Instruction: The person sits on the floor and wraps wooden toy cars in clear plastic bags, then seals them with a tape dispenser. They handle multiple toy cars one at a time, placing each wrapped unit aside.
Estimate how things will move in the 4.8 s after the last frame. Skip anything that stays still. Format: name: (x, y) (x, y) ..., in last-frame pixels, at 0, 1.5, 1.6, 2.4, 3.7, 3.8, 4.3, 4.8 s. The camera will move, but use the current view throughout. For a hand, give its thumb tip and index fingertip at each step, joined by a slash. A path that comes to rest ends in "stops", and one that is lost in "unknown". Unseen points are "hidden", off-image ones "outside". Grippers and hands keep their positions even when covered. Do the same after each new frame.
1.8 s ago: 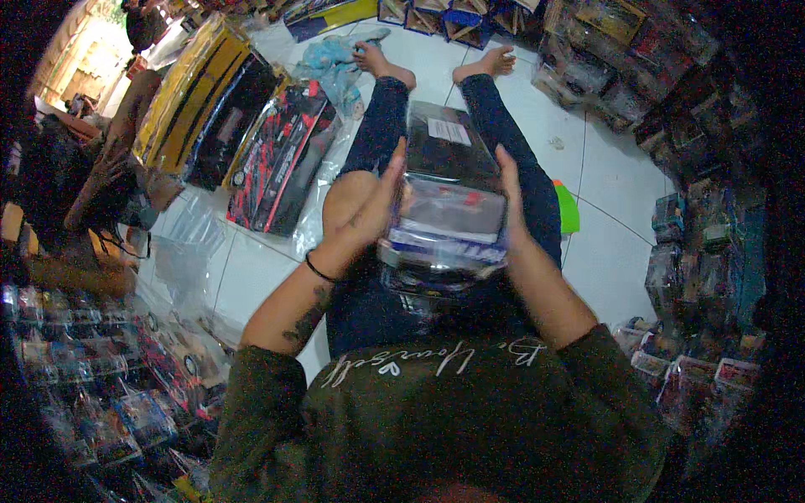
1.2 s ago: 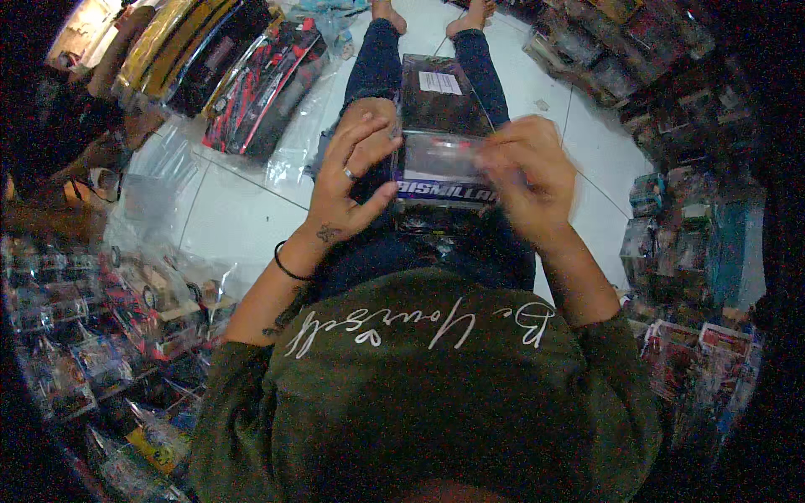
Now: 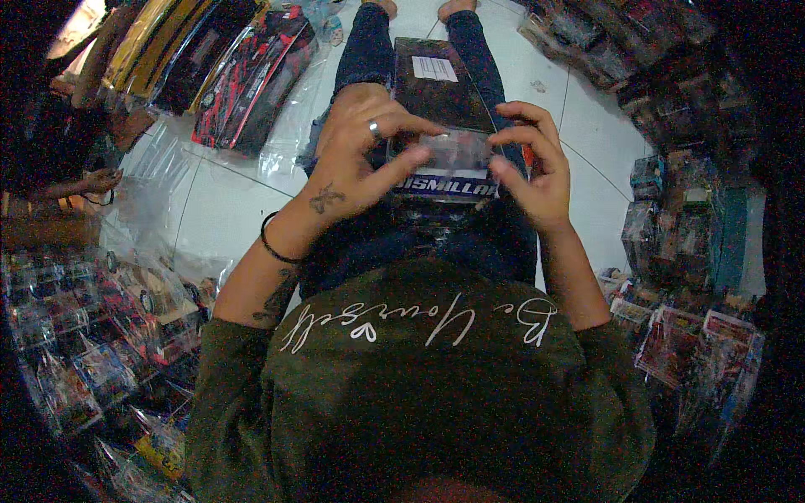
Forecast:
left hand: (427, 152)/(421, 137) (450, 136)/(436, 130) (449, 137)/(436, 131) (449, 150)/(442, 139) (447, 162)/(443, 140) (443, 164)/(441, 144) (420, 166)/(415, 148) (457, 158)/(444, 148)
right hand: (484, 164)/(490, 146) (466, 156)/(470, 132) (467, 157)/(469, 134) (472, 165)/(474, 141) (470, 163)/(469, 141) (479, 166)/(482, 146) (471, 168)/(474, 153) (481, 164)/(479, 144)

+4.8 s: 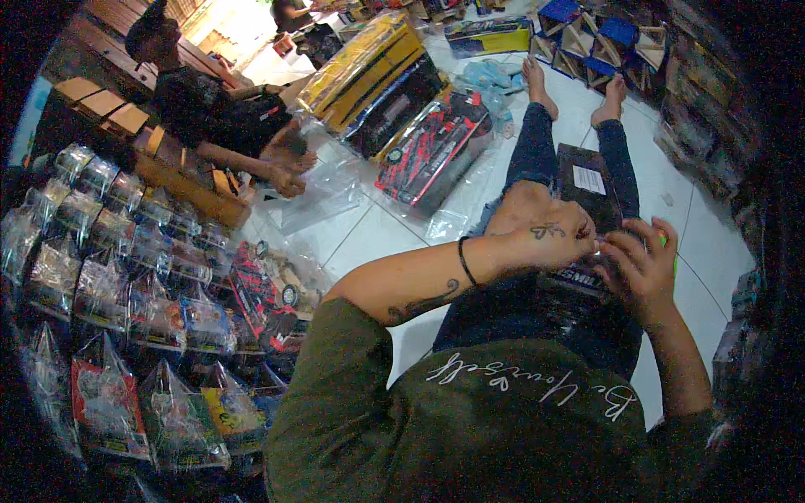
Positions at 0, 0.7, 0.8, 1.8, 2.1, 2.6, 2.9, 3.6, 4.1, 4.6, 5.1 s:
black toy bus with Bismillah lettering in clear plastic bag: (582, 226) (585, 228) (580, 227) (576, 231) (578, 234) (576, 225) (577, 226) (614, 169) (617, 173) (624, 171) (615, 175)
green and orange tape dispenser: (669, 251) (669, 251) (669, 251) (669, 251) (669, 251) (669, 251) (669, 251) (669, 251) (665, 256) (715, 164) (680, 145)
left hand: (594, 253)/(586, 243) (573, 244)/(574, 230) (563, 239)/(562, 223) (576, 232)/(581, 204) (572, 240)/(573, 226) (546, 231)/(539, 218) (538, 273)/(572, 238) (646, 241)/(656, 193) (645, 238)/(652, 192) (643, 229)/(651, 179) (644, 234)/(648, 199)
right hand: (610, 260)/(611, 242) (614, 243)/(622, 226) (594, 249)/(601, 234) (594, 251)/(591, 235) (598, 245)/(607, 235) (595, 247)/(600, 241) (595, 247)/(599, 241) (674, 209)/(678, 198) (653, 266)/(664, 251) (719, 200)/(725, 165) (674, 145)/(676, 126)

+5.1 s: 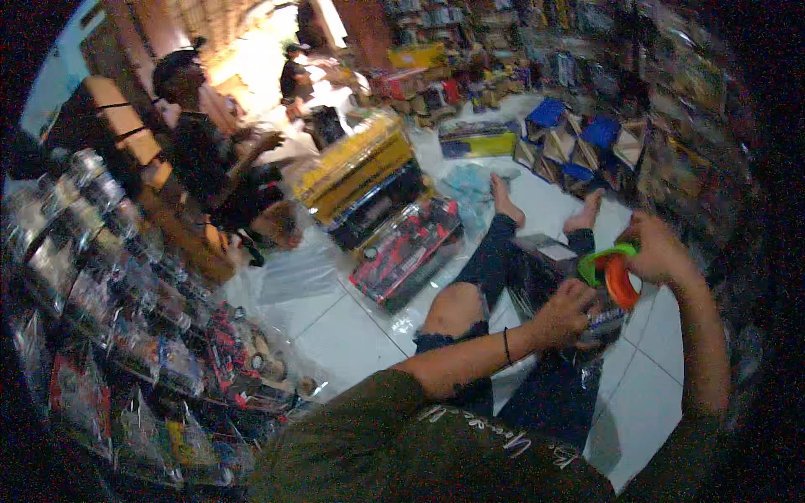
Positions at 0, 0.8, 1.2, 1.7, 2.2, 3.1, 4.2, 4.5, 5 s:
black toy bus with Bismillah lettering in clear plastic bag: (563, 287) (566, 288) (565, 289) (567, 292) (586, 284) (547, 288) hidden hidden hidden
green and orange tape dispenser: (611, 270) (625, 387) (649, 364) (615, 370) (611, 381) stops
left hand: (588, 338)/(593, 307) (582, 343)/(610, 324) (568, 346)/(607, 338) (525, 320)/(598, 276) (559, 313)/(592, 229) (478, 299)/(487, 281) (493, 314)/(491, 272) (492, 318)/(491, 271) (459, 313)/(443, 271)
right hand: (619, 258)/(627, 238) (621, 405)/(638, 373) (653, 375)/(661, 357) (623, 355)/(621, 343) (648, 325)/(662, 308) (591, 385)/(616, 311) unknown

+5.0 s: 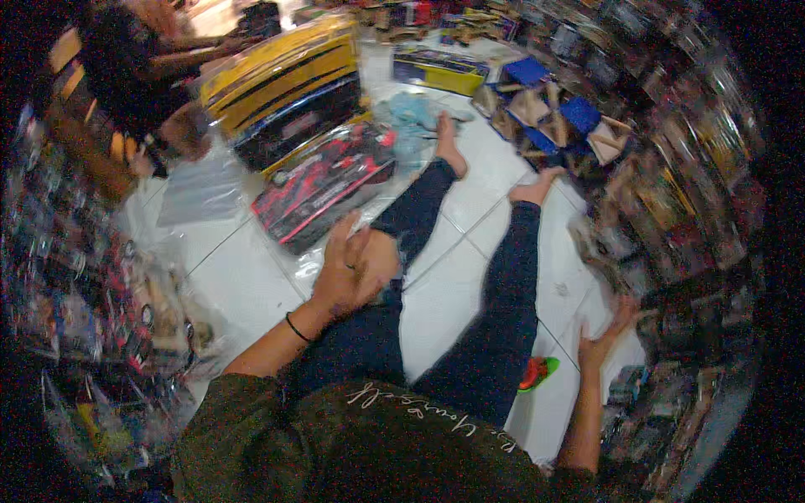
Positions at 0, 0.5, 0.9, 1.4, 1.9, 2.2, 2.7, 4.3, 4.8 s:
red and black toy bus in clear plastic bag: (324, 186) (324, 186) (326, 184) (310, 271) (405, 264) (461, 284) (430, 355) (447, 329) (447, 329)
left hand: (375, 270)/(363, 220) (276, 242)/(239, 231) (263, 218)/(261, 210) (333, 173)/(325, 180) (474, 64)/(480, 3) (295, 301)/(282, 277) (260, 289)/(226, 274) outside unknown
right hand: (590, 314)/(623, 296) (410, 150)/(431, 146) (395, 221)/(404, 207) (320, 355)/(327, 288) (572, 45)/(510, 61) (668, 161)/(631, 152) (647, 338)/(596, 331) unknown

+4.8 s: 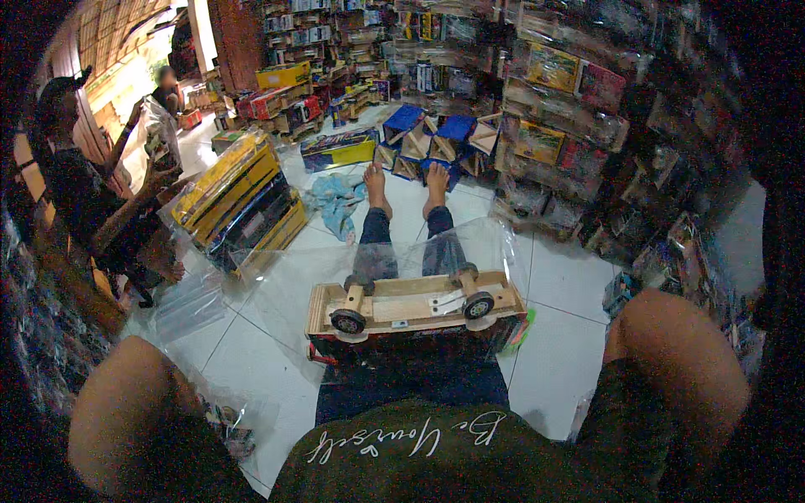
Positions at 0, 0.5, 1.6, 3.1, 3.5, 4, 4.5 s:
red and black toy bus in clear plastic bag: (415, 317) (415, 317) (414, 316) (362, 261) (353, 268) (412, 251) (411, 259)

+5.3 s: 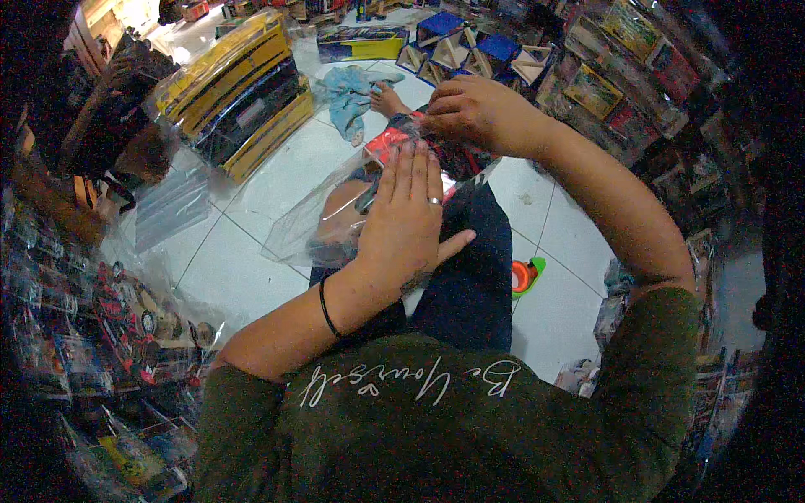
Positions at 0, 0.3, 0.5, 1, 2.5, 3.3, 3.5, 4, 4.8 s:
green and orange tape dispenser: (526, 275) (526, 275) (526, 275) (526, 275) (526, 275) (531, 274) (584, 212) (393, 83) (515, 227)
red and black toy bus in clear plastic bag: (421, 170) (411, 172) (413, 165) (437, 170) (413, 163) (430, 169) (432, 167) (431, 174) (433, 164)
left hand: (470, 231)/(432, 155) (473, 225)/(429, 152) (481, 220)/(441, 157) (458, 221)/(433, 178) (474, 227)/(441, 166) (456, 218)/(432, 178) (453, 219)/(436, 182) (441, 223)/(435, 192) (464, 218)/(463, 163)
right hand: (454, 139)/(427, 123) (468, 155)/(434, 136) (471, 161)/(449, 140) (528, 179)/(547, 148) (467, 164)/(443, 148) (524, 272)/(520, 281) (594, 215)/(590, 212) (380, 71)/(404, 69) (523, 258)/(517, 218)

